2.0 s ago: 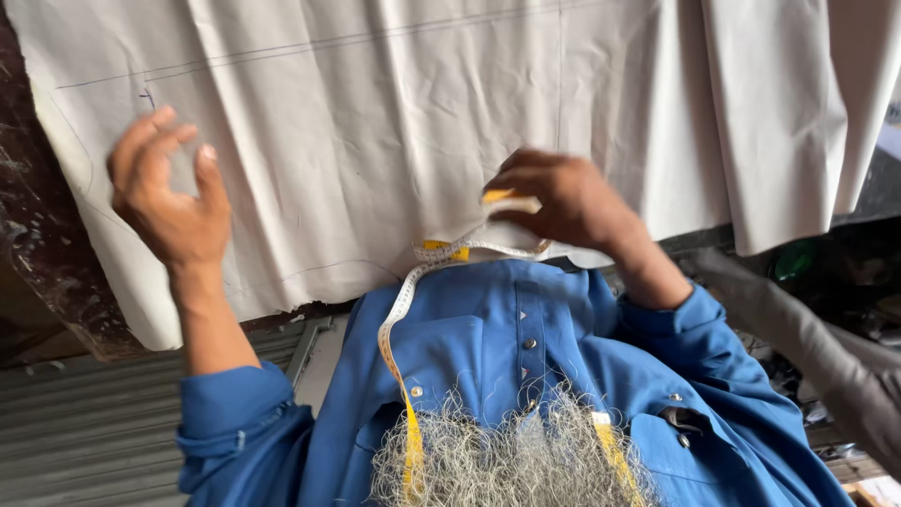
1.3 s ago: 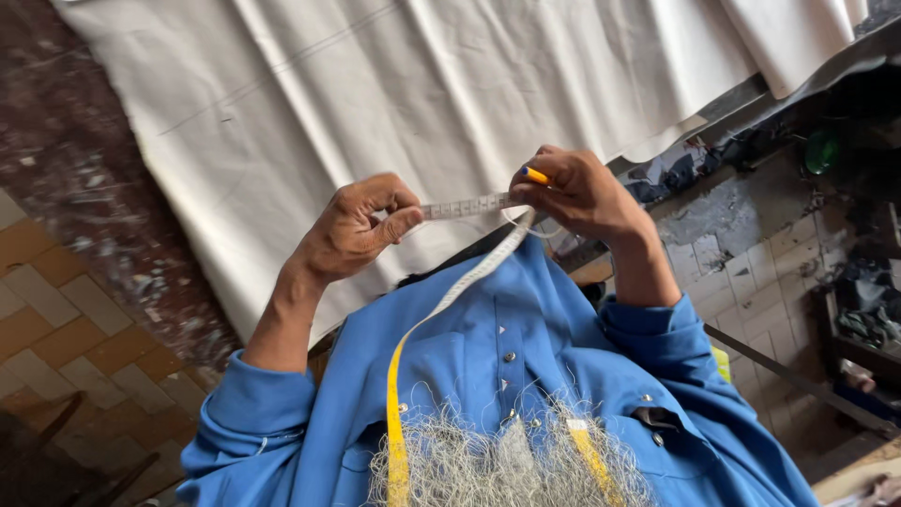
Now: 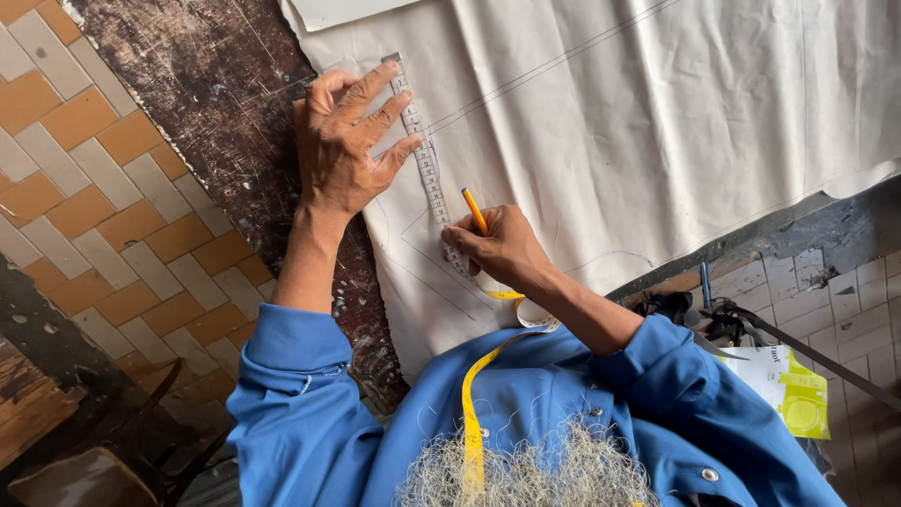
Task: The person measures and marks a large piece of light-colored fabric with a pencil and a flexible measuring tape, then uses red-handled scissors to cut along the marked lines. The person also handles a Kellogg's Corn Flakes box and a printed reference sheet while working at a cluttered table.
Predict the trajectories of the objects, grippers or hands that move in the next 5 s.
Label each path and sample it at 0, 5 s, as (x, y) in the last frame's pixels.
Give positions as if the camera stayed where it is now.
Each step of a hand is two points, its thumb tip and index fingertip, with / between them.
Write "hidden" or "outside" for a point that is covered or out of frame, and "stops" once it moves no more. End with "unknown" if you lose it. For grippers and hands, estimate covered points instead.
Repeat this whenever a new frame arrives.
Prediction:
orange pencil: (476, 213) outside
right hand: (445, 231)/(449, 251) outside

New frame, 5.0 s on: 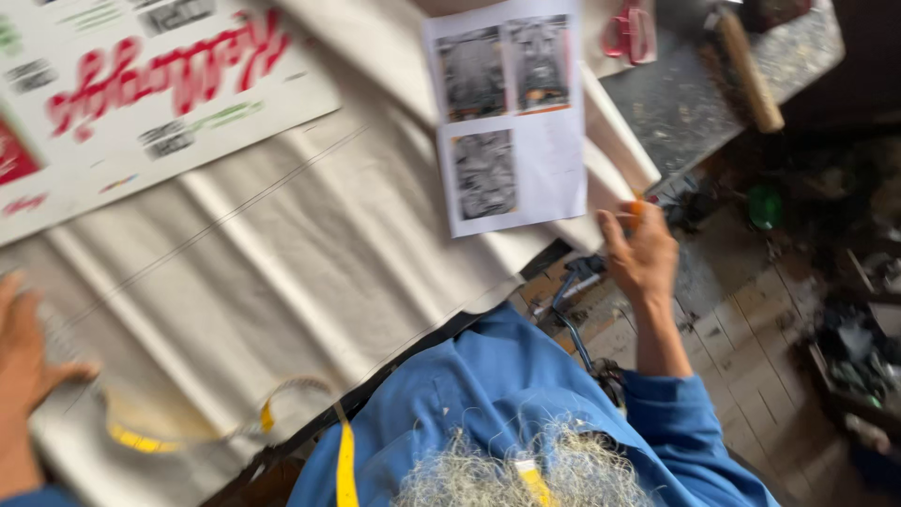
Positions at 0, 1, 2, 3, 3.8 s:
yellow and white measuring tape: hidden (172, 370) (158, 367) (161, 386) (174, 385)
orange pencil: (636, 211) (157, 382) (171, 365) (92, 255) (100, 231)
right hand: (607, 216)/(626, 208) (152, 404)/(152, 371) (159, 387)/(163, 357) (77, 257)/(78, 247) (82, 229)/(99, 230)

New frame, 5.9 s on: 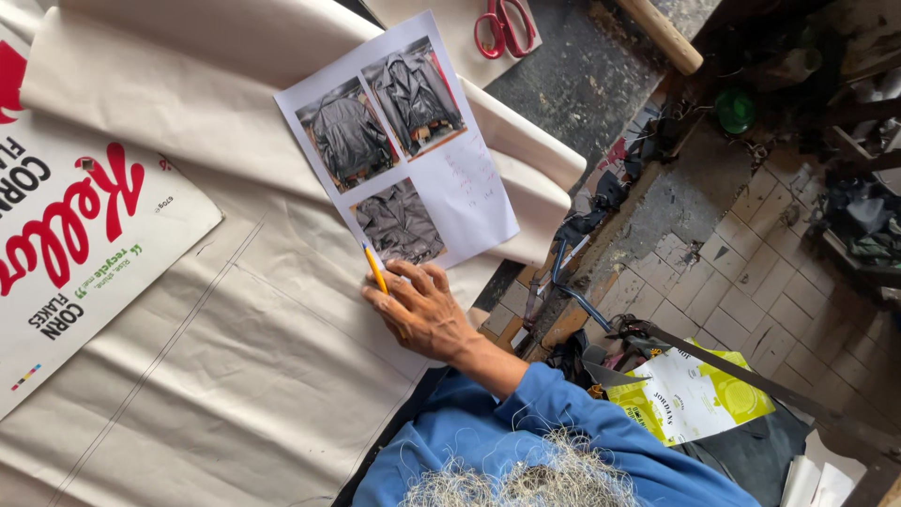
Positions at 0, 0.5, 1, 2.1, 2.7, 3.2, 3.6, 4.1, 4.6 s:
orange pencil: (376, 270) (382, 265) (412, 249) (314, 421) (321, 429) (307, 437) (204, 471) (52, 460) (15, 469)
right hand: (380, 306)/(363, 290) (385, 302)/(369, 284) (421, 289)/(405, 270) (306, 429)/(298, 422) (315, 437)/(306, 430) (303, 443)/(288, 434) (213, 474)/(174, 480) (36, 473)/(36, 463) (3, 479)/outside

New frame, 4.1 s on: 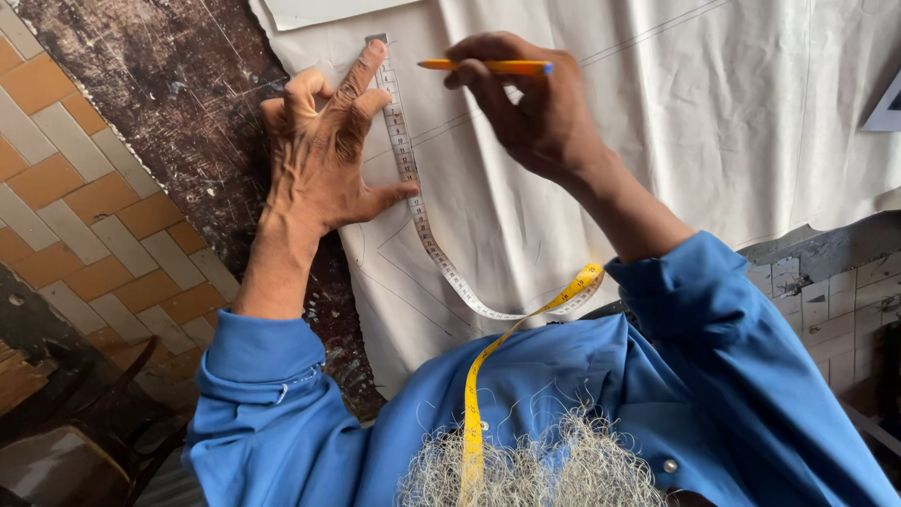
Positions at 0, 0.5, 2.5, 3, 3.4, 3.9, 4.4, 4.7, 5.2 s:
yellow and white measuring tape: (459, 284) (463, 293) (519, 316) stops
orange pencil: (486, 66) (438, 43) hidden hidden hidden hidden hidden outside (428, 50)
flattened Kellogg's Corn Flakes box: (331, 10) (331, 10) outside outside outside outside outside outside outside
left hand: (420, 202)/(386, 100) (421, 200)/(377, 110) (311, 35)/(267, 9) (349, 34)/outside (335, 49)/(279, 3) (336, 44)/(276, 5) (341, 79)/(284, 37) (365, 89)/(303, 60) (341, 89)/(284, 55)
right hand: (460, 68)/(456, 56) (413, 45)/(415, 35) outside unknown

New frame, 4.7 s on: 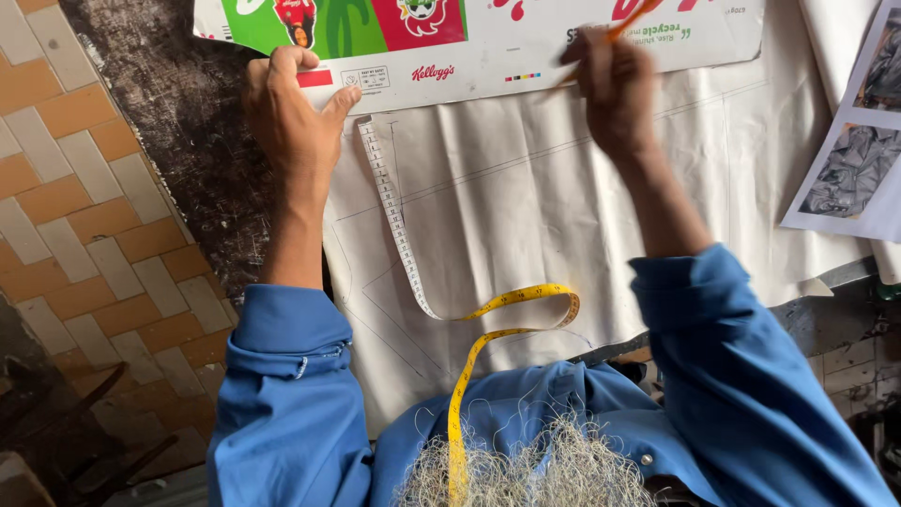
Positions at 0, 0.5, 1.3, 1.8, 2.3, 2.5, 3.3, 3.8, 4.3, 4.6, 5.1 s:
yellow and white measuring tape: (453, 318) (453, 318) (453, 318) (453, 318) (453, 318) (453, 318) (467, 316) (463, 355) (447, 317) (436, 309) (431, 303)
orange pencil: (617, 31) (409, 68) (461, 22) (720, 19) hidden hidden hidden (858, 255) (511, 186) (485, 174) (475, 169)
flattened Kellogg's Corn Flakes box: (479, 35) outside outside outside outside outside (808, 39) outside stops
left hand: (358, 95)/(310, 63) (337, 91)/(295, 56) (301, 58)/(292, 46) (319, 66)/(281, 20) (376, 34)/outside (390, 38)/outside (445, 229)/(416, 203) (420, 324)/(421, 318) (412, 336)/(412, 324) (414, 333)/(413, 318) (414, 330)/(411, 315)
right hand: (596, 31)/(570, 47) (388, 88)/(387, 79) (444, 46)/(454, 43) (707, 11)/(718, 18) (813, 12)/(810, 33) outside/(853, 12) unknown

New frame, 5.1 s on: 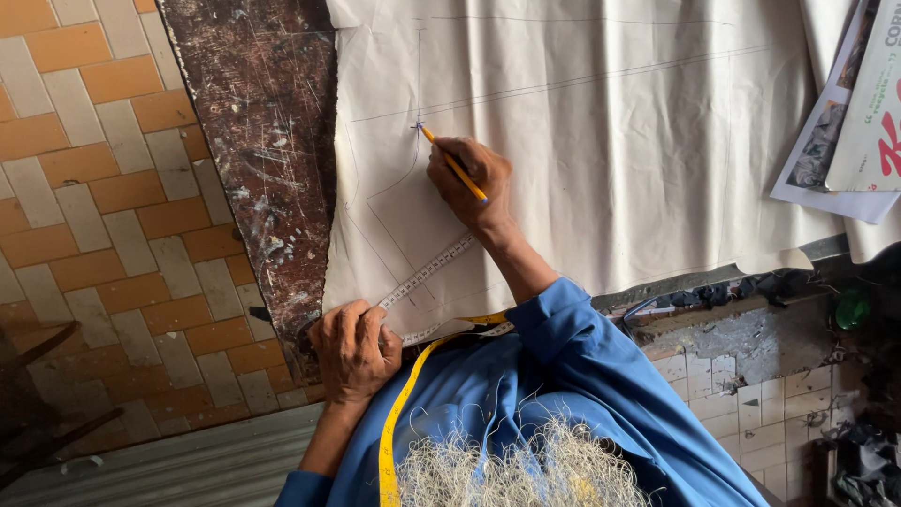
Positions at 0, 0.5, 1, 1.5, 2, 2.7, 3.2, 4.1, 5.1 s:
yellow and white measuring tape: (401, 292) (404, 315) (452, 402) (558, 421) outside stops
orange pencil: (453, 163) (477, 161) (803, 294) (841, 295) (871, 283) outside outside (900, 208) outside
flattened Kellogg's Corn Flakes box: (873, 120) (873, 120) (873, 120) (873, 120) outside outside outside stops
printed reference sheet with jacket photos: (814, 148) (814, 148) (814, 148) (814, 148) (814, 148) (814, 148) (814, 148) (881, 153) outside
left hand: (382, 328)/(380, 310) (379, 332)/(374, 318) (360, 336)/(353, 321) (412, 367)/(378, 365) (551, 316)/(527, 285) (615, 277)/(615, 261) (617, 299)/(624, 295) (709, 286)/(688, 288) (674, 240)/(669, 229)
right hand: (438, 153)/(441, 144) (458, 148)/(462, 143) (856, 287)/(806, 259) (869, 269)/(838, 259) outside/(878, 247) outside (889, 240)/outside (848, 215)/outside outside

